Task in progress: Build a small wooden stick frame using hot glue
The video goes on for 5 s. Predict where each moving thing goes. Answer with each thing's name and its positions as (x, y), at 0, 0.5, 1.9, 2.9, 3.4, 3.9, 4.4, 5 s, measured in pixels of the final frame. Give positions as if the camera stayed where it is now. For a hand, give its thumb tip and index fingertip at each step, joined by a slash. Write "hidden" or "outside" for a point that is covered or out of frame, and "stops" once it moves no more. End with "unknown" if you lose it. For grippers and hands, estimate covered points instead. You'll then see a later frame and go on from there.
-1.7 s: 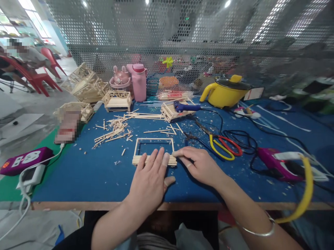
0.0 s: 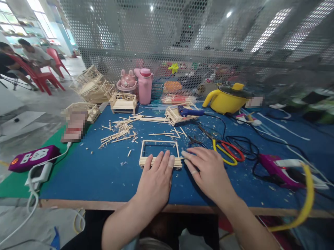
short wooden stick: (176, 158) (177, 160) (175, 153) (185, 152) (186, 148) (186, 151) (186, 154) (188, 159)
blue-handled cutting pliers: (197, 142) (197, 142) (196, 146) (245, 164) (220, 171) (194, 169) (193, 170) (196, 171)
left hand: (171, 175)/(174, 157) (169, 175)/(173, 156) (169, 160)/(168, 175) (180, 155)/(182, 171) (182, 154)/(184, 168) (180, 156)/(179, 172) (180, 159)/(178, 176) (186, 167)/(182, 180)
right hand: (187, 160)/(181, 156) (183, 159)/(178, 159) (193, 161)/(201, 160) (258, 169)/(223, 150) (226, 173)/(205, 153) (209, 193)/(193, 155) (207, 194)/(192, 158) (210, 195)/(190, 162)

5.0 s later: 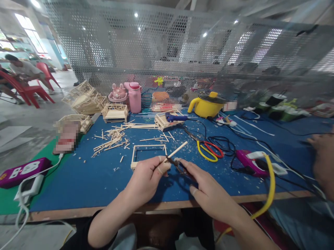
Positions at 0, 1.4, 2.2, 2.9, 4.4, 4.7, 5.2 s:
short wooden stick: (170, 156) (161, 173) (149, 159) (149, 160) (159, 160) stops
blue-handled cutting pliers: (181, 168) (188, 152) stops
left hand: (169, 163)/(167, 175) (152, 178)/(161, 156) (135, 166)/(132, 157) (134, 165)/(134, 160) (158, 173)/(158, 158) stops
right hand: (192, 187)/(175, 160) (176, 171)/(170, 160) (167, 158)/(163, 159) (168, 166)/(163, 155) (171, 169)/(165, 156) (180, 163)/(181, 149) (176, 121)/(174, 117)

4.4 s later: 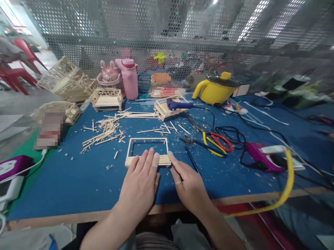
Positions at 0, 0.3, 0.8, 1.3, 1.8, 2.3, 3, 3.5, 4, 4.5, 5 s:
short wooden stick: (160, 156) (161, 156) (162, 156) (164, 156) (161, 128) (159, 107) (151, 132) (113, 169) (120, 170) (122, 171) (136, 185)
blue hot glue gun: (177, 105) (177, 105) (176, 104) (190, 104) (186, 107) (206, 110) (202, 146) (196, 144) (196, 144) (197, 142) (153, 142)
miniature wooden stick bed: (166, 110) (166, 110) (166, 110) (166, 110) (179, 116) (175, 112) (169, 108) stops
left hand: (158, 172)/(159, 154) (158, 172)/(159, 154) (158, 170)/(160, 154) (161, 169)/(159, 152) (173, 121)/(170, 120) (160, 114)/(157, 107) (142, 139)/(143, 142) (112, 172)/(117, 170) (116, 172)/(120, 174) (118, 173)/(123, 175) (128, 184)/(133, 184)
right hand: (174, 168)/(167, 152) (185, 161)/(187, 144) (179, 109)/(177, 104) (194, 109)/(187, 106) (188, 112)/(184, 107) (204, 117)/(200, 113) (206, 154)/(194, 145) (199, 151)/(190, 145) (198, 150)/(193, 147) (200, 149)/(194, 144) (155, 147)/(155, 147)

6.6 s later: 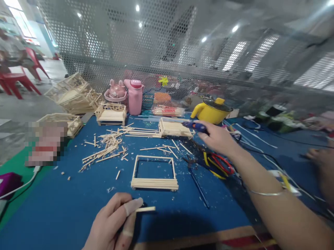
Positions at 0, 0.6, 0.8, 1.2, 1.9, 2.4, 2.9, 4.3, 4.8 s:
short wooden stick: (143, 209) (149, 205) (149, 204) (150, 205) (153, 205) (175, 207) (154, 176) (156, 177) (157, 178)
blue hot glue gun: (197, 127) (178, 127) (180, 126) (176, 125) (178, 123) (181, 123) stops
left hand: (130, 215)/(143, 202) (138, 213)/(139, 191) (138, 214)/(140, 193) (138, 212)/(144, 195) (140, 213)/(147, 201) (155, 213)/(170, 203) (131, 189)/(124, 171) (135, 184)/(138, 171) (137, 185)/(138, 174)
right hand: (198, 132)/(193, 123) (184, 132)/(179, 122) (185, 131)/(179, 121) (182, 129)/(177, 120) (181, 127)/(178, 119) (188, 212)/(182, 208) (178, 178)/(175, 180) (174, 176)/(172, 181) (180, 189)/(177, 177)

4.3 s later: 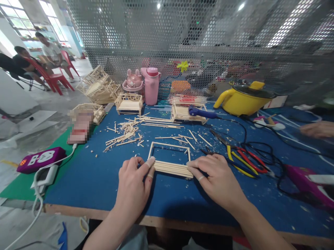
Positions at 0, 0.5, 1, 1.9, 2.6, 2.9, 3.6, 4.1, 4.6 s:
short wooden stick: (171, 164) (171, 166) (169, 163) (169, 163) (191, 172) (192, 172) (176, 169) stops
left hand: (150, 168)/(153, 157) (152, 169)/(153, 159) (151, 172)/(139, 149) (153, 181)/(153, 171) (181, 180)/(186, 167) (179, 179)/(186, 170) (145, 179)/(145, 181) (152, 178)/(156, 176) (152, 182)/(148, 166)
right hand: (190, 165)/(188, 169) (196, 178)/(193, 167) (188, 178)/(197, 156) (194, 178)/(198, 159) (195, 181)/(199, 160) (194, 182)/(199, 162) (201, 191)/(197, 169) (166, 178)/(156, 166) (218, 186)/(242, 162)

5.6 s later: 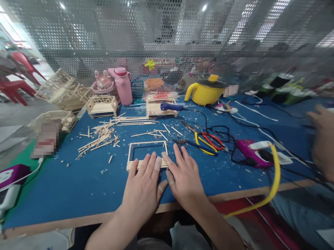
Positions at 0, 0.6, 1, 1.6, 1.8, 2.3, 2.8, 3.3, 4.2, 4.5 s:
long wooden stick: hidden hidden hidden (125, 112) (137, 102) (165, 155) (161, 167) (153, 175) (159, 181) (165, 153)
left hand: (165, 179)/(161, 158) (110, 176)/(112, 176) (109, 170)/(116, 163) (113, 171)/(119, 166) (108, 170)/(111, 161) (121, 167)/(126, 171) (125, 172)/(125, 176) (127, 175)/(130, 176) (136, 192)/(139, 205) (122, 171)/(120, 157)
right hand: (171, 169)/(162, 153) (163, 137)/(162, 128) (135, 122)/(135, 118) (129, 113)/(127, 115) (131, 106)/(128, 107) (151, 174)/(148, 171) (196, 166)/(200, 155) (184, 175)/(173, 172) (192, 184)/(181, 173) (184, 162)/(177, 158)

